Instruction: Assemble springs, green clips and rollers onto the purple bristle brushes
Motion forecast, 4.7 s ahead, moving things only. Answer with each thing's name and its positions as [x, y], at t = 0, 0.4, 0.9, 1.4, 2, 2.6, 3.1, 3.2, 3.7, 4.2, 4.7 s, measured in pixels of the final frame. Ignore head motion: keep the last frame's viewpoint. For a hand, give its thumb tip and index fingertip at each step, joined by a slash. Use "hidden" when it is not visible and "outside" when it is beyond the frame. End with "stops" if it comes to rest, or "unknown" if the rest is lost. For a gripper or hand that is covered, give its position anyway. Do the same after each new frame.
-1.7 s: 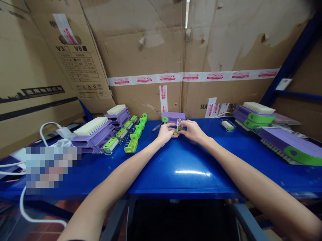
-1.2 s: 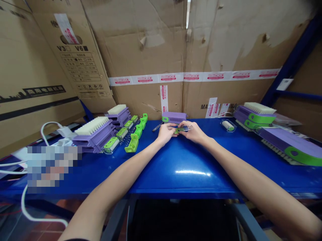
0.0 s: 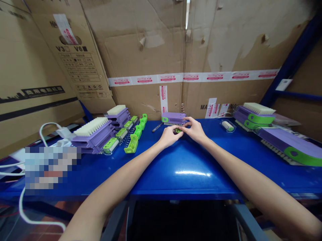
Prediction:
metal spring with green clip: [179, 127] [178, 122] [179, 124] [203, 118] [199, 124] [193, 124] [193, 125] [193, 124] [194, 126] [193, 125] [191, 123]
purple bristle brush with green end: [174, 118] [174, 118] [174, 118] [174, 118] [174, 118] [175, 119] [176, 118] [177, 118] [177, 121] [176, 123] [178, 125]
left hand: [182, 132]/[183, 129] [180, 128]/[182, 127] [179, 127]/[182, 123] [175, 131]/[174, 120] [171, 131]/[170, 118] [168, 130]/[172, 118] [171, 127]/[173, 117] [172, 127]/[174, 118] [177, 127]/[173, 119] [177, 129]/[170, 116] [176, 131]/[175, 119]
right hand: [179, 128]/[181, 120] [179, 125]/[180, 122] [181, 123]/[181, 121] [209, 112]/[206, 110] [201, 118]/[200, 117] [196, 121]/[194, 120] [194, 120]/[194, 122] [195, 119]/[194, 122] [195, 120]/[193, 123] [192, 120]/[191, 120] [189, 121]/[189, 119]

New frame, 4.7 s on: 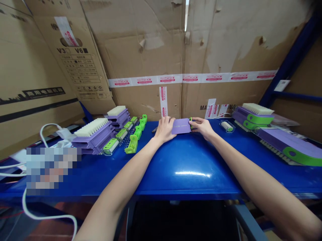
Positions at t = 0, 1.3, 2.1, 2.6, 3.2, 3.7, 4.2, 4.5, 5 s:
white roller in green holder: [227, 127] [227, 127] [227, 127] [222, 124] [217, 120] [206, 121] [195, 122] [191, 123] [189, 124]
clear plastic cover: [228, 129] [228, 129] [228, 129] [223, 123] [216, 115] [213, 123] [218, 126] stops
right hand: [188, 122]/[189, 120] [188, 122]/[187, 122] [194, 119]/[192, 120] [218, 126]/[225, 120] [218, 113]/[217, 114] [214, 126]/[214, 118] [193, 118]/[193, 115] [191, 119]/[192, 115] [190, 120]/[191, 116]

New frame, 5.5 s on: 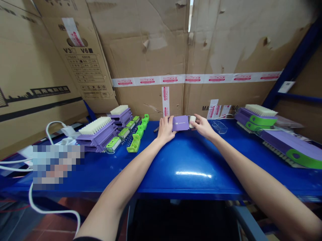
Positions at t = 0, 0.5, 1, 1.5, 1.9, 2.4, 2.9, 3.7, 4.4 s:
purple bristle brush with green end: [178, 123] [179, 124] [180, 121] [179, 122] [180, 122] [176, 120] [177, 121] [180, 126] [186, 129]
white roller in green holder: [192, 122] [191, 124] [192, 123] [192, 122] [191, 122] [187, 117] [189, 121] [192, 128] [196, 124]
clear plastic cover: [220, 127] [220, 127] [220, 127] [220, 127] [220, 127] [205, 126] [191, 125] [193, 128] [197, 125]
left hand: [176, 130]/[173, 117] [176, 131]/[175, 117] [171, 127]/[175, 115] [171, 128]/[173, 115] [172, 128]/[175, 115] [170, 127]/[169, 113] [171, 128]/[172, 114] [173, 130]/[177, 118] [187, 136]/[184, 121]
right hand: [190, 122]/[191, 113] [189, 122]/[191, 114] [194, 115]/[186, 122] [193, 115]/[187, 120] [191, 115]/[189, 119] [209, 124]/[218, 118] [191, 123]/[196, 110] [190, 127]/[191, 117] [188, 124]/[191, 117]

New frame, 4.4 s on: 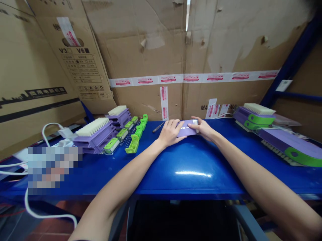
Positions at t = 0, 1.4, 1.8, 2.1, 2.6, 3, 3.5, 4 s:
purple bristle brush with green end: [185, 129] [185, 123] [185, 124] [186, 126] [188, 132] [198, 133] [204, 135] [201, 137]
left hand: [186, 136]/[183, 121] [185, 132]/[178, 122] [186, 133]/[179, 123] [184, 126]/[178, 123] [181, 127]/[180, 133] [191, 135]/[193, 135] [193, 140]/[193, 138] [193, 139]/[189, 139]
right hand: [187, 124]/[190, 117] [194, 120]/[195, 115] [193, 121]/[194, 115] [193, 119]/[195, 113] [190, 120]/[190, 115] [192, 120]/[197, 116] [195, 129]/[198, 119] [192, 135]/[194, 122]

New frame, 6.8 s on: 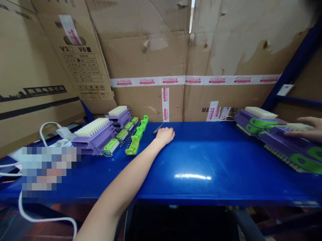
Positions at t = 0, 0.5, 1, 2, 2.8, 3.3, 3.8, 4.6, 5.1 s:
purple brush with white bristles: [119, 114] [119, 114] [119, 114] [119, 114] [119, 114] [125, 110] [122, 111] [180, 126] [181, 126]
left hand: [174, 132]/[170, 132] [173, 132]/[170, 132] [174, 132]/[170, 133] [173, 132]/[170, 132] [171, 126]/[167, 126] [130, 106]/[118, 100] [126, 115]/[112, 106] [182, 130]/[177, 120] [181, 133]/[178, 121]

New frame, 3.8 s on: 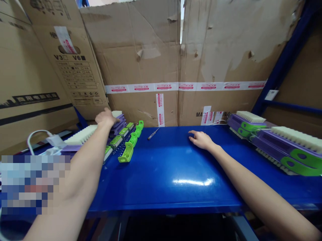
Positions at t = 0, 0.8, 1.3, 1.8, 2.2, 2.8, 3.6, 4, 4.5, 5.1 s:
purple brush with white bristles: [117, 117] [175, 131] [175, 131] [174, 132] [175, 132] [178, 131] stops
left hand: [120, 121]/[107, 112] [177, 135]/[172, 125] [175, 138]/[173, 126] [176, 138]/[174, 128] [179, 140]/[177, 129] [172, 135]/[175, 128] [167, 135]/[172, 126] [168, 137]/[172, 127] [168, 138]/[172, 127] [170, 139]/[172, 126]
right hand: [190, 137]/[188, 133] [192, 135]/[190, 129] [190, 135]/[188, 126] [190, 135]/[188, 127] [190, 136]/[188, 126] [190, 137]/[186, 124] stops

